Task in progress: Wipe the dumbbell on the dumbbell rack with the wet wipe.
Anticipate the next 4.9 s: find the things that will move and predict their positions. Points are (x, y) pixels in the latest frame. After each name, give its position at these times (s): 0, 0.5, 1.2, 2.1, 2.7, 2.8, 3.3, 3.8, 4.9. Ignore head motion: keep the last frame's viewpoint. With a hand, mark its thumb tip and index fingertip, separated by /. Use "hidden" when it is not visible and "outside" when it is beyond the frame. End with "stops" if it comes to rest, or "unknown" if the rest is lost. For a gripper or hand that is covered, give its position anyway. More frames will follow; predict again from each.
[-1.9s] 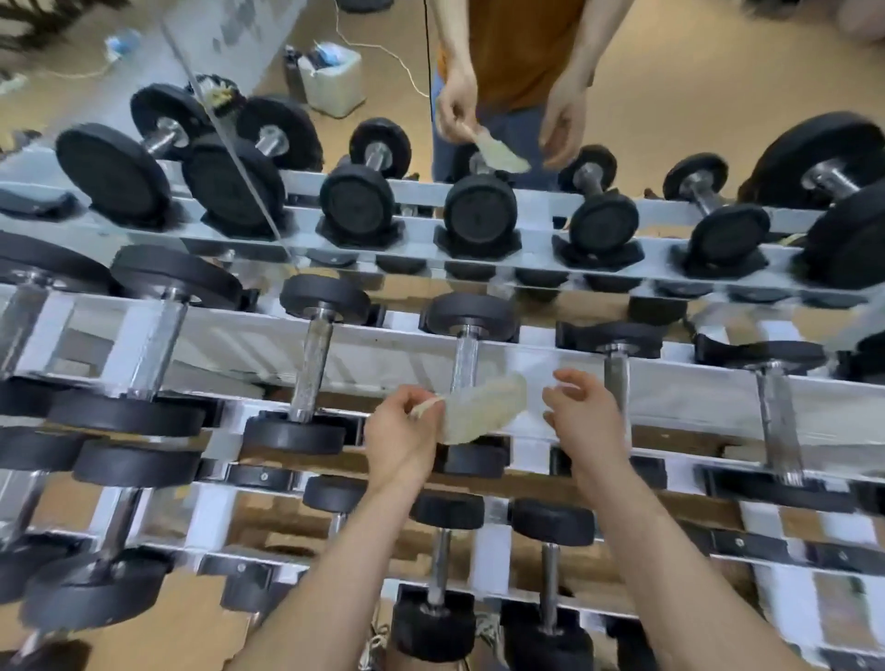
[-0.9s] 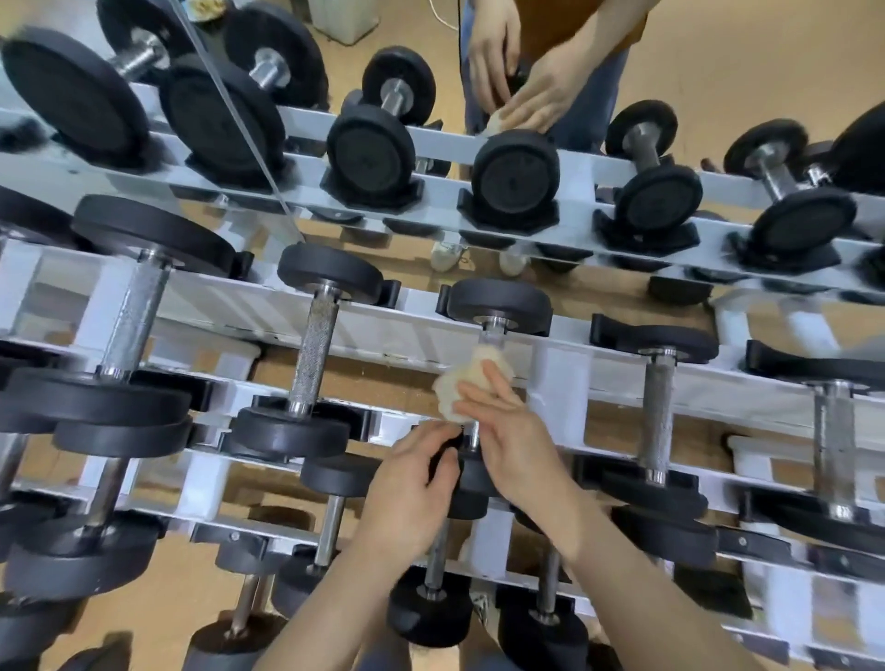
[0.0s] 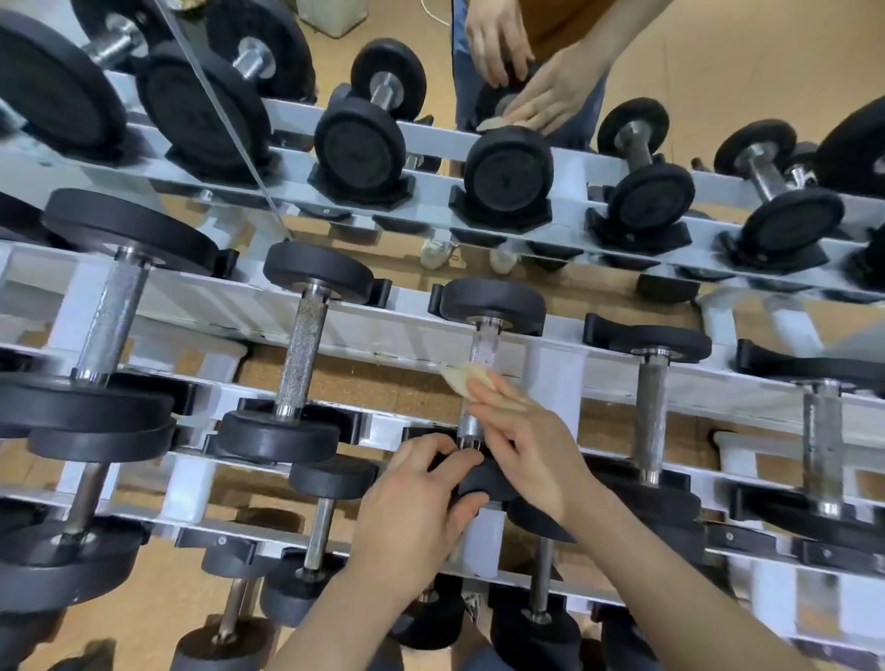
pale yellowish wet wipe: (466, 378) (456, 419) (460, 432) (466, 336) (461, 353) (473, 335) (435, 440) (456, 437) (447, 435)
medium black dumbbell with chrome handle: (478, 383) (478, 383) (478, 386) (460, 384) (472, 386) (480, 385) (481, 382) (480, 384) (443, 378)
left hand: (480, 502)/(478, 455) (471, 508)/(472, 455) (472, 521)/(482, 462) (416, 499)/(442, 449) (456, 510)/(477, 456) (458, 524)/(487, 463) (455, 511)/(474, 462) (461, 511)/(470, 471) (392, 525)/(430, 459)
right hand: (487, 420)/(462, 399) (472, 428)/(464, 421) (480, 430)/(470, 433) (481, 327)/(472, 323) (480, 365)/(484, 369) (500, 358)/(496, 355) (459, 439)/(449, 444) (462, 434)/(465, 461) (450, 425)/(448, 423)

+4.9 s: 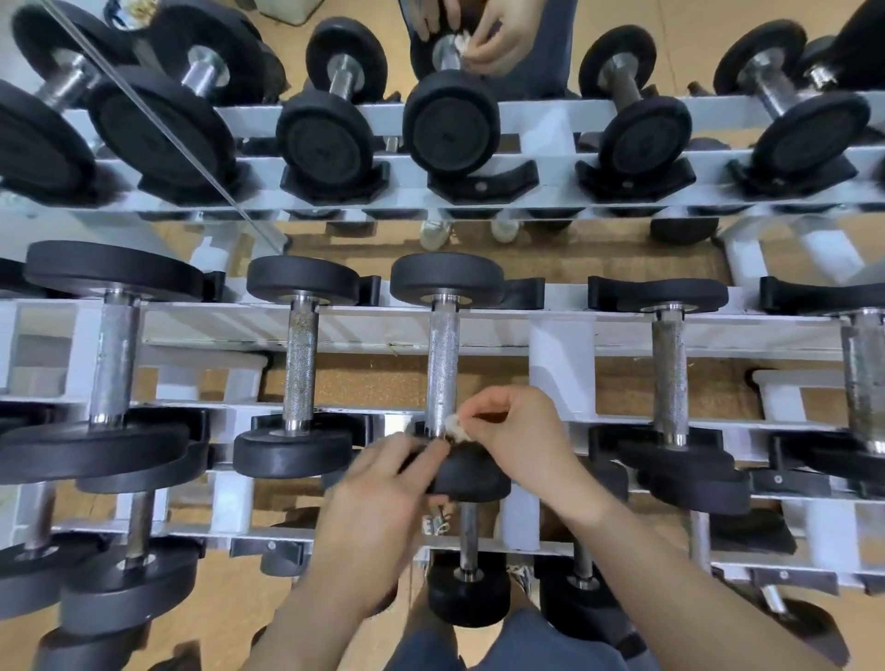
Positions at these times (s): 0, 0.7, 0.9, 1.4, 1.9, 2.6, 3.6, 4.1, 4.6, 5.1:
pale yellowish wet wipe: (456, 427) (427, 346) (424, 306) (437, 365) (476, 425) (466, 390) (473, 430) (514, 422) (489, 346) (476, 311)
medium black dumbbell with chrome handle: (442, 371) (420, 371) (421, 372) (441, 371) (481, 370) (498, 373) (490, 369) (485, 371) stops
left hand: (412, 524)/(441, 454) (374, 505)/(403, 442) (373, 507)/(404, 442) (410, 535)/(438, 459) (493, 509)/(513, 469) (491, 504)/(494, 478) (456, 545)/(467, 474) (452, 521)/(464, 471) (443, 532)/(461, 470) (465, 480)/(462, 455)
right hand: (459, 417)/(455, 415) (431, 350)/(428, 338) (441, 310)/(426, 303) (450, 394)/(431, 382) (495, 426)/(478, 429) (498, 383)/(495, 387) (488, 438)/(467, 436) (530, 414)/(518, 421) (490, 322)/(486, 320) (490, 316)/(487, 313)

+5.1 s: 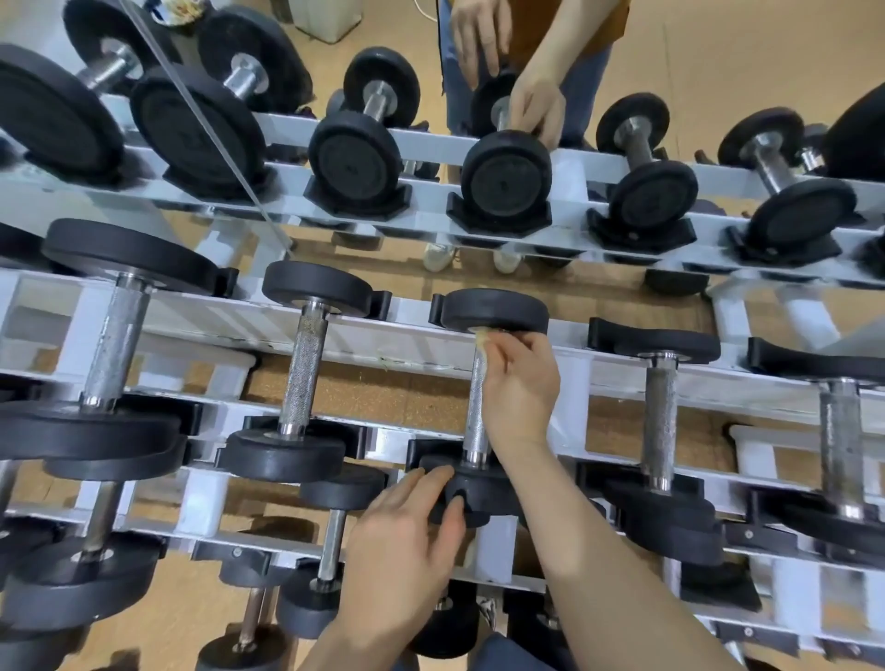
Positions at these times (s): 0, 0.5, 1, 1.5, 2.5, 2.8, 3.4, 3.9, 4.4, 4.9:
pale yellowish wet wipe: (483, 338) (458, 362) (458, 451) (495, 447) (448, 454) (497, 461) (586, 556) (749, 646) (716, 493) (664, 463)
left hand: (458, 503)/(456, 477) (484, 496)/(452, 469) (467, 490)/(454, 465) (446, 475)/(452, 460) (454, 503)/(452, 448) (446, 506)/(446, 450) (544, 516)/(563, 511) (736, 571)/(754, 590) (678, 460)/(688, 461) (642, 456)/(651, 449)
right hand: (495, 344)/(492, 341) (481, 383)/(457, 364) (489, 453)/(453, 456) (504, 451)/(498, 459) (440, 461)/(448, 466) (500, 464)/(501, 468) (609, 529)/(606, 543) (875, 635)/(826, 598) (755, 487)/(745, 481) (663, 456)/(683, 466)

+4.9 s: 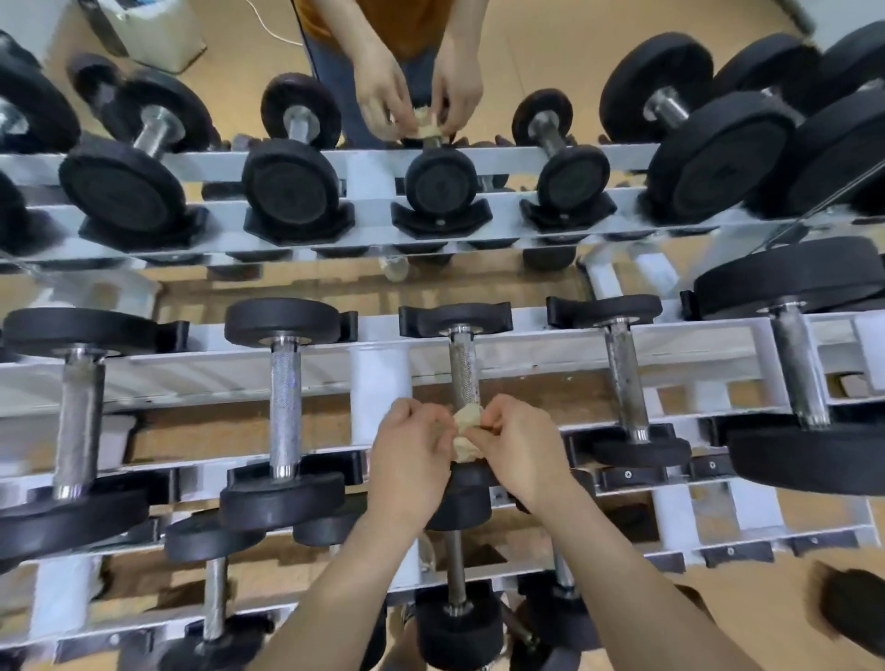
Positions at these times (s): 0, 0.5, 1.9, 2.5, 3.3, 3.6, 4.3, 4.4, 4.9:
pale yellowish wet wipe: (467, 430) (473, 425) (456, 391) (464, 373) (450, 385) (455, 373) (454, 382) (456, 376) (459, 436)
left hand: (446, 429)/(455, 420) (466, 429)/(469, 409) (475, 479)/(472, 450) (460, 485)/(462, 452) (469, 489)/(468, 455) (467, 486)/(468, 455) (471, 481)/(474, 450) (467, 482)/(470, 452) (486, 508)/(480, 474)
right hand: (467, 424)/(485, 429) (474, 423)/(478, 422) (476, 388)/(472, 391) (460, 373)/(478, 367) (470, 383)/(455, 375) (464, 373)/(460, 372) (463, 375)/(461, 383) (465, 375)/(465, 382) (465, 435)/(464, 441)

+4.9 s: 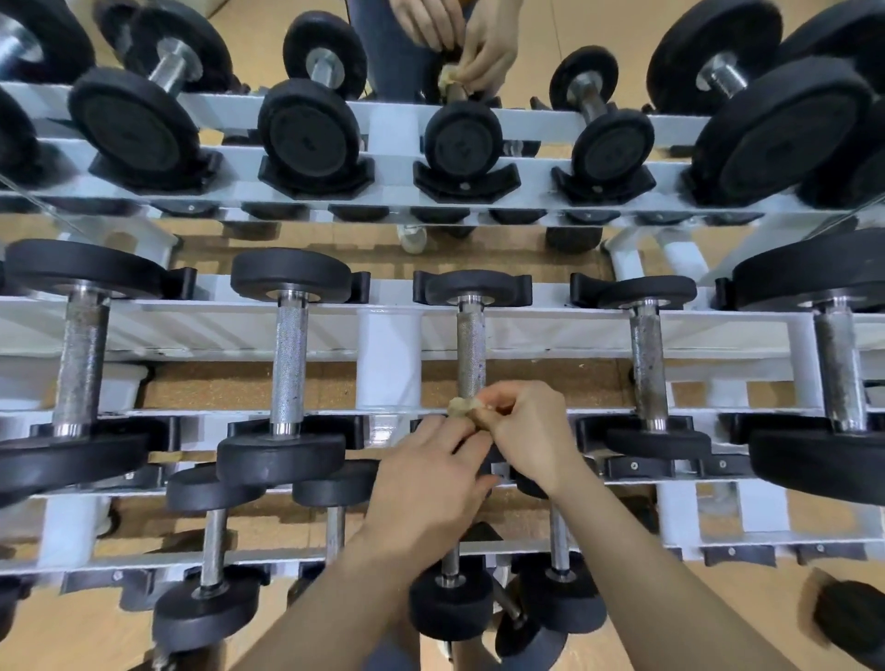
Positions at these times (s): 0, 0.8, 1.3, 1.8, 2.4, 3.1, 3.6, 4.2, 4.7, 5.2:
pale yellowish wet wipe: (466, 410) (449, 390) (457, 398) (457, 369) (467, 384) (460, 389) (467, 414) (484, 425) (493, 424) (488, 401)
small black dumbbell with chrome handle: (472, 367) (452, 367) (459, 365) (476, 367) (478, 366) (478, 366) (478, 366) (478, 366) (480, 365) (468, 364)
left hand: (488, 485)/(485, 450) (411, 515)/(428, 466) (427, 490)/(440, 455) (475, 461)/(486, 433) (485, 382)/(476, 373) (453, 393)/(465, 391) (460, 417)/(471, 422) (470, 420)/(478, 416) (501, 467)/(496, 436) (481, 454)/(497, 423)
right hand: (472, 409)/(470, 415) (466, 390)/(459, 402) (474, 404)/(470, 414) (473, 360)/(467, 364) (497, 396)/(489, 368) (498, 380)/(489, 359) (522, 384)/(504, 362) (496, 416)/(483, 413) (491, 415)/(492, 420) (494, 391)/(492, 384)

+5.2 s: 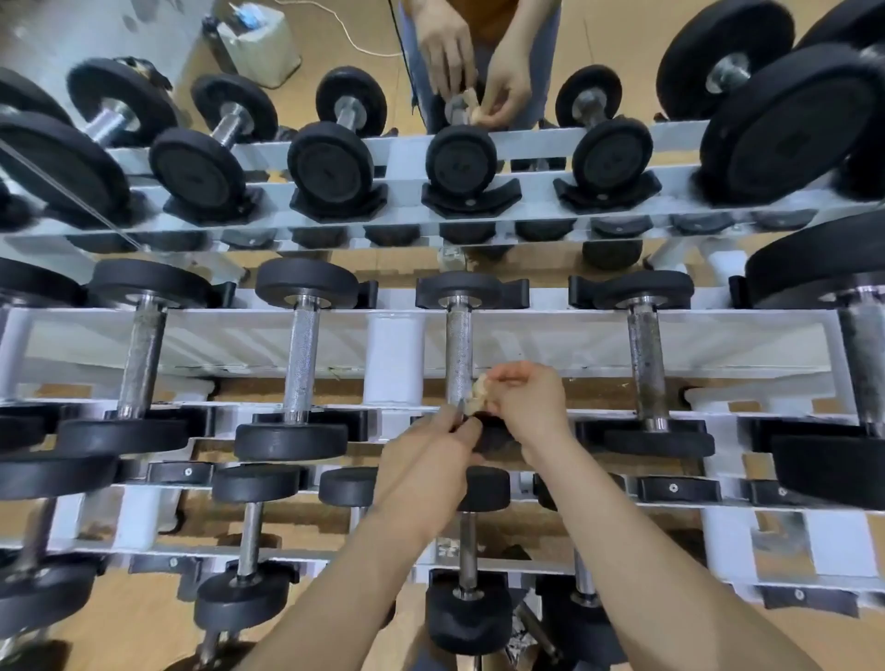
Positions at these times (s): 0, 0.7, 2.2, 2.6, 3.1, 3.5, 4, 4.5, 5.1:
pale yellowish wet wipe: (478, 396) (461, 326) (460, 390) (454, 320) (447, 315) (448, 404) (451, 414) (490, 409) (470, 378)
left hand: (466, 442)/(482, 413) (428, 449)/(439, 413) (419, 466)/(438, 432) (419, 451)/(439, 430) (439, 447)/(448, 430) (429, 447)/(440, 426) (423, 450)/(432, 429) (451, 454)/(458, 423) (426, 382)/(424, 385)
right hand: (486, 386)/(481, 379) (465, 316)/(460, 325) (470, 389)/(465, 397) (465, 305)/(460, 305) (465, 346)/(446, 330) (458, 394)/(446, 392) (449, 405)/(446, 412) (502, 415)/(497, 427) (513, 370)/(512, 366)

